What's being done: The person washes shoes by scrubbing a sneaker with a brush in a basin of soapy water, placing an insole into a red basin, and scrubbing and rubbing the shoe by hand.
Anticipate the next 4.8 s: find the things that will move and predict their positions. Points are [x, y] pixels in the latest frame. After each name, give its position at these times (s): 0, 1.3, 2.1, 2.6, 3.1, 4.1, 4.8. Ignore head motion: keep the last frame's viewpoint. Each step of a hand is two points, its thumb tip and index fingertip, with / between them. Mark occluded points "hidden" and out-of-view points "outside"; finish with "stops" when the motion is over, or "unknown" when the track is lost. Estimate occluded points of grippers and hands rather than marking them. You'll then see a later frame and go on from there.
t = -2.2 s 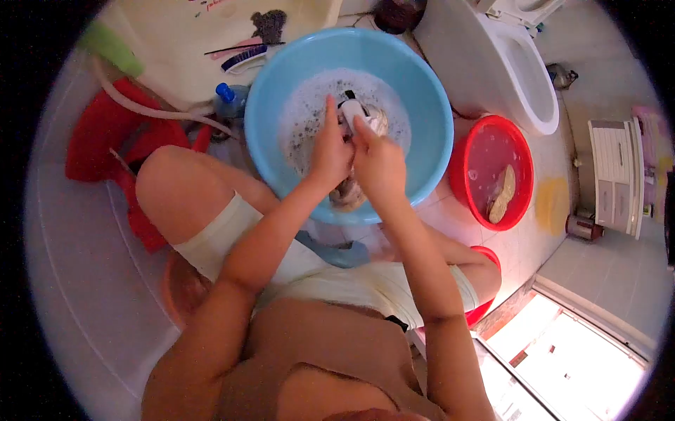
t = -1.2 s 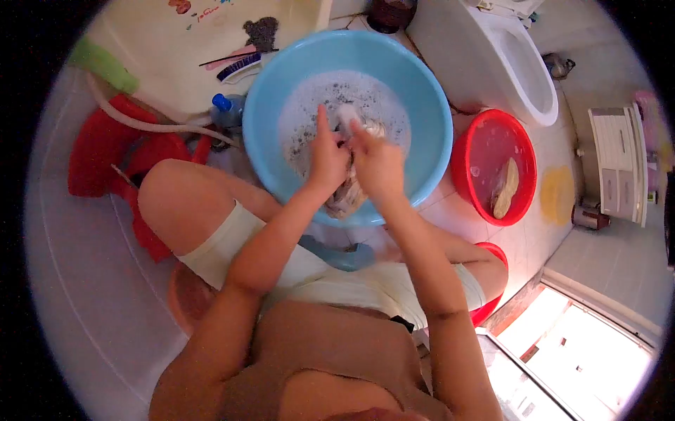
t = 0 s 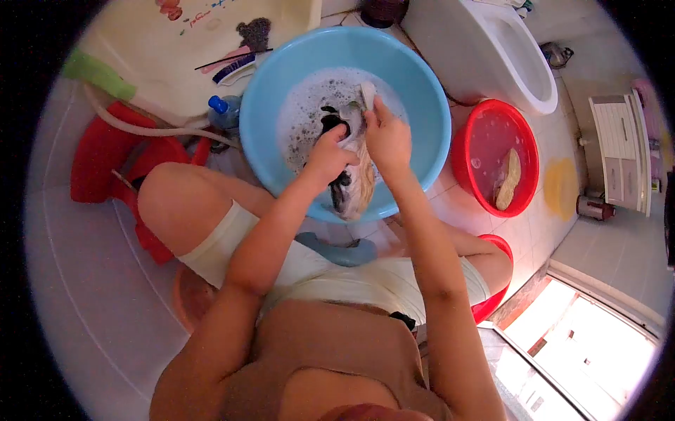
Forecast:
white and beige sneaker with black laces: [351, 158] [355, 138] [355, 151] [358, 147] [354, 148] [369, 112] [363, 146]
white long-handled scrub brush: [369, 103] [369, 126] [383, 115] [394, 120] [421, 147] [401, 89] [383, 106]
left hand: [355, 155]/[356, 132] [358, 132]/[359, 121] [361, 150]/[362, 140] [361, 152]/[364, 147] [355, 146]/[357, 133] [369, 121]/[368, 107] [371, 141]/[375, 123]
right hand: [365, 125]/[371, 108] [375, 137]/[378, 115] [386, 126]/[387, 113] [388, 137]/[396, 123] [407, 145]/[411, 154] [388, 97]/[385, 100] [384, 126]/[385, 108]

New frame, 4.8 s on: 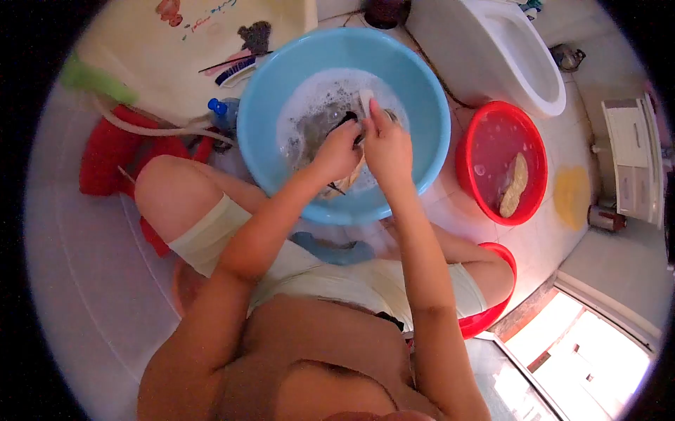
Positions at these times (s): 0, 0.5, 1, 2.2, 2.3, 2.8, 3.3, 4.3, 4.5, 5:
white and beige sneaker with black laces: [352, 149] [334, 138] [350, 151] [338, 144] [338, 144] [347, 151] [335, 142] [336, 140] [346, 136] [346, 143]
white long-handled scrub brush: [368, 108] [349, 118] [357, 126] [371, 134] [372, 134] [394, 145] [347, 122] [362, 120] [399, 103] [344, 130]
left hand: [360, 144]/[365, 126] [343, 143]/[348, 133] [351, 151]/[359, 139] [360, 153]/[355, 144] [361, 152]/[356, 145] [342, 128]/[352, 135] [349, 138]/[352, 139] [356, 147]/[358, 141] [357, 145]/[361, 137] [338, 124]/[357, 131]
right hand: [368, 129]/[371, 111] [350, 132]/[353, 115] [358, 138]/[365, 122] [371, 145]/[380, 131] [376, 140]/[388, 125] [381, 149]/[402, 139] [351, 132]/[356, 115] [364, 135]/[375, 118] [380, 111]/[400, 96] [344, 146]/[352, 122]

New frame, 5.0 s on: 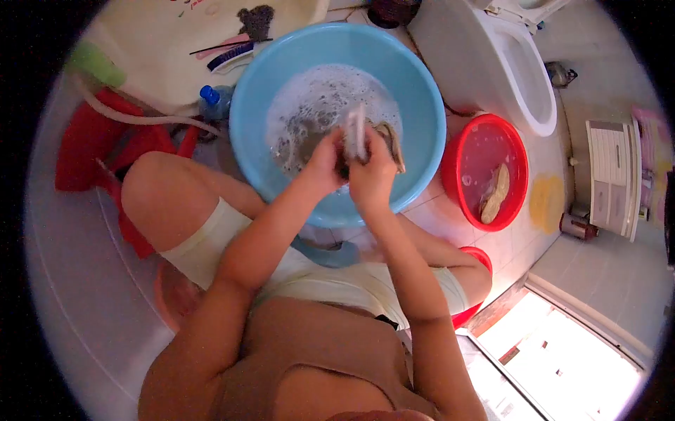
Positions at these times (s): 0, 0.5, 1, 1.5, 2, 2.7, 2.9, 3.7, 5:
white and beige sneaker with black laces: [356, 149] [344, 133] [342, 130] [357, 134] [374, 135] [379, 128] [370, 126] [371, 127] [362, 127]
white long-handled scrub brush: [356, 137] [377, 131] [368, 139] [410, 138] [399, 176] [356, 124] [361, 132] [358, 137] [374, 176]
left hand: [350, 129]/[367, 138] [366, 156]/[366, 152] [358, 148]/[359, 144] [364, 162]/[364, 152] [365, 167]/[373, 152] [367, 170]/[374, 143] [368, 173]/[375, 140] [366, 171]/[370, 137] [358, 170]/[366, 134]
right hand: [355, 153]/[365, 129] [378, 149]/[381, 129] [369, 151]/[374, 135] [396, 140]/[407, 135] [387, 173]/[383, 171] [364, 151]/[369, 126] [367, 157]/[371, 133] [364, 158]/[366, 135] [378, 188]/[386, 168]

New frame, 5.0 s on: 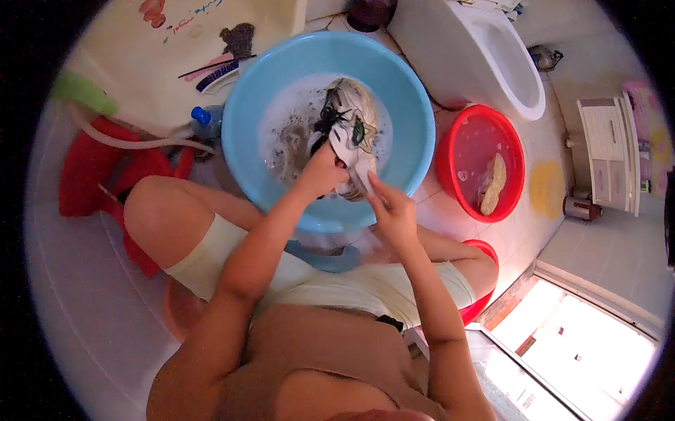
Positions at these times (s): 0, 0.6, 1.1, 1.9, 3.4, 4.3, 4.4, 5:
white and beige sneaker with black laces: [350, 132] [358, 138] [332, 129] [325, 138] [329, 140] [319, 135] [325, 141] [367, 154]
white long-handled scrub brush: [366, 179] [392, 122] [366, 161] [338, 125] [345, 130] [336, 150] [343, 128] [401, 132]
left hand: [350, 174]/[355, 138] [356, 175]/[362, 144] [318, 121]/[326, 119] [318, 127]/[330, 130] [321, 129]/[330, 127] [310, 123]/[324, 121] [314, 125]/[328, 122] [365, 146]/[371, 145]
right hand: [371, 190]/[377, 170] [369, 142]/[382, 130] [357, 176]/[371, 155] [335, 146]/[340, 132] [345, 152]/[348, 135] [340, 164]/[343, 146] [341, 155]/[345, 138] [404, 130]/[395, 126]

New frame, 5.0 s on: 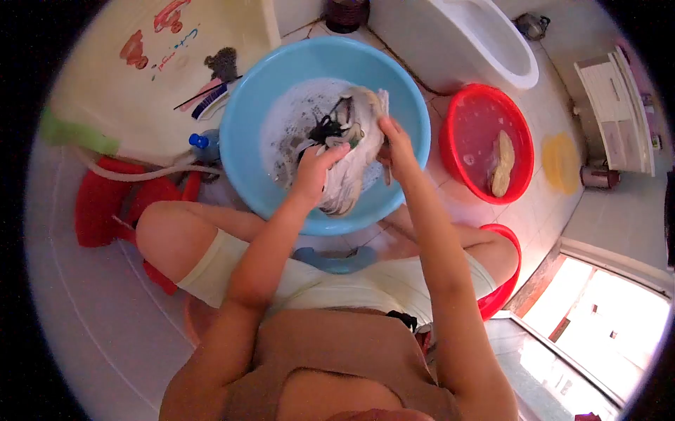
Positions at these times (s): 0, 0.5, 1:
white and beige sneaker with black laces: [351, 149] [373, 155] [373, 159]
white long-handled scrub brush: [385, 121] [399, 163] [404, 164]
left hand: [341, 141]/[351, 139] [336, 160]/[342, 156] [329, 145]/[335, 145]
right hand: [385, 118]/[379, 116] [407, 151]/[396, 133] [411, 160]/[398, 134]

